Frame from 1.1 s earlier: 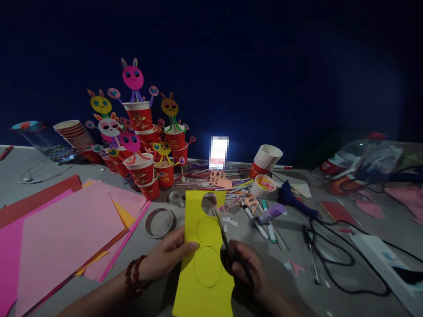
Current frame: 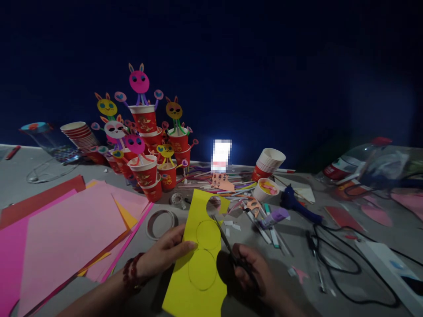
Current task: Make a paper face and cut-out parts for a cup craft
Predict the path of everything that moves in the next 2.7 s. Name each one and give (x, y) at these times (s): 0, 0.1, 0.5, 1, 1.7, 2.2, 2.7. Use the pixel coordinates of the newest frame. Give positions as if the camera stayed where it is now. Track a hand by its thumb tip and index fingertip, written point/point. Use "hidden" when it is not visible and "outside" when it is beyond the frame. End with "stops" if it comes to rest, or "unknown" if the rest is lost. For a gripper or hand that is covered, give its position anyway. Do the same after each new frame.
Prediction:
yellow paper sheet: (202, 254) (202, 254) (197, 254) (198, 261) (191, 260) (198, 242) (205, 226)
black-handled scissors: (231, 252) (231, 252) (232, 253) (232, 256) (231, 256) (236, 248) (239, 244)
left hand: (197, 242)/(205, 231) (196, 242)/(204, 230) (195, 241)/(203, 230) (198, 248)/(206, 240) (191, 246)/(202, 232) unknown
right hand: (234, 267)/(242, 269) (234, 267)/(242, 269) (234, 271)/(242, 269) (230, 275)/(243, 270) (232, 276)/(244, 271) (238, 261)/(236, 260) (232, 256)/(240, 258)

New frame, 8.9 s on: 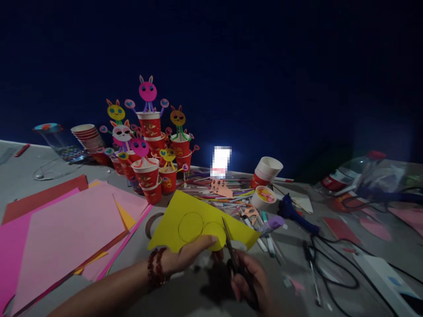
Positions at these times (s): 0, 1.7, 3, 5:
yellow paper sheet: hidden (203, 218) (203, 219) (212, 219)
right hand: (236, 276)/(234, 275) (234, 275)/(234, 281) (235, 277)/(242, 296) (237, 277)/(233, 275)

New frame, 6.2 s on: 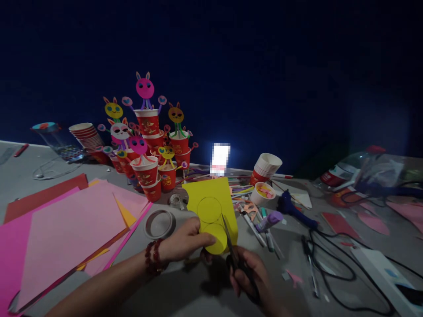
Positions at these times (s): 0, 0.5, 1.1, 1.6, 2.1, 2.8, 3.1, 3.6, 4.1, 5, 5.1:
yellow paper sheet: (211, 217) (212, 219) (213, 220) (213, 222) (214, 224) (215, 228) (215, 228) (216, 230) (214, 231) (214, 235) (214, 235)
left hand: (219, 241)/(219, 249) (218, 240)/(219, 248) (214, 240)/(216, 242) (212, 238)/(212, 239) (212, 233)/(210, 234) (215, 238)/(212, 240) (215, 238)/(214, 239) (213, 236)/(212, 238) (211, 230)/(207, 235) (217, 238)/(208, 243) (216, 237)/(208, 243)

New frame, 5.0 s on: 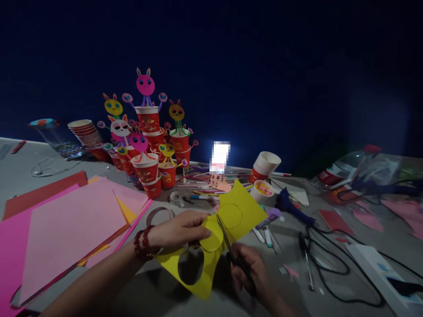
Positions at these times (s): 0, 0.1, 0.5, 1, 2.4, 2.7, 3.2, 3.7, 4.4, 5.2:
yellow paper sheet: (215, 231) (215, 231) (214, 233) (214, 233) (217, 236) (217, 237) (230, 224) (238, 231) (227, 226) (225, 223)
black-handled scissors: (231, 251) (231, 251) (230, 251) (230, 252) (230, 253) (230, 254) (234, 243) (234, 248) (223, 250) (224, 249)
left hand: (217, 234)/(209, 239) (217, 233)/(208, 238) (214, 233)/(208, 238) (214, 232)/(205, 235) (215, 233)/(208, 237) (214, 233)/(205, 237) (196, 213)/(201, 207) (215, 236)/(215, 232) (205, 222)/(205, 229) (206, 226)/(205, 236)
right hand: (233, 268)/(238, 270) (234, 269)/(239, 269) (234, 269)/(239, 269) (234, 270)/(240, 270) (233, 270)/(237, 273) (231, 270)/(233, 271) (232, 253)/(237, 264) (234, 263)/(237, 278) (222, 264)/(222, 270) (226, 261)/(222, 268)

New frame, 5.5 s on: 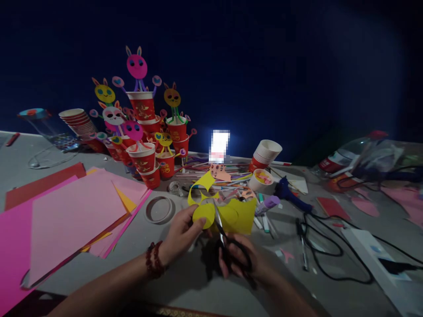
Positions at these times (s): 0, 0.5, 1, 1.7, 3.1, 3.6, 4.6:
yellow paper sheet: (223, 213) (218, 214) (218, 215) (218, 215) (217, 215) stops
right hand: (228, 244)/(220, 251) (227, 250)/(223, 246) (226, 249)/(219, 247) (226, 249)/(222, 249) (228, 248)/(230, 253) (228, 248)/(231, 254) (229, 251)/(235, 252)

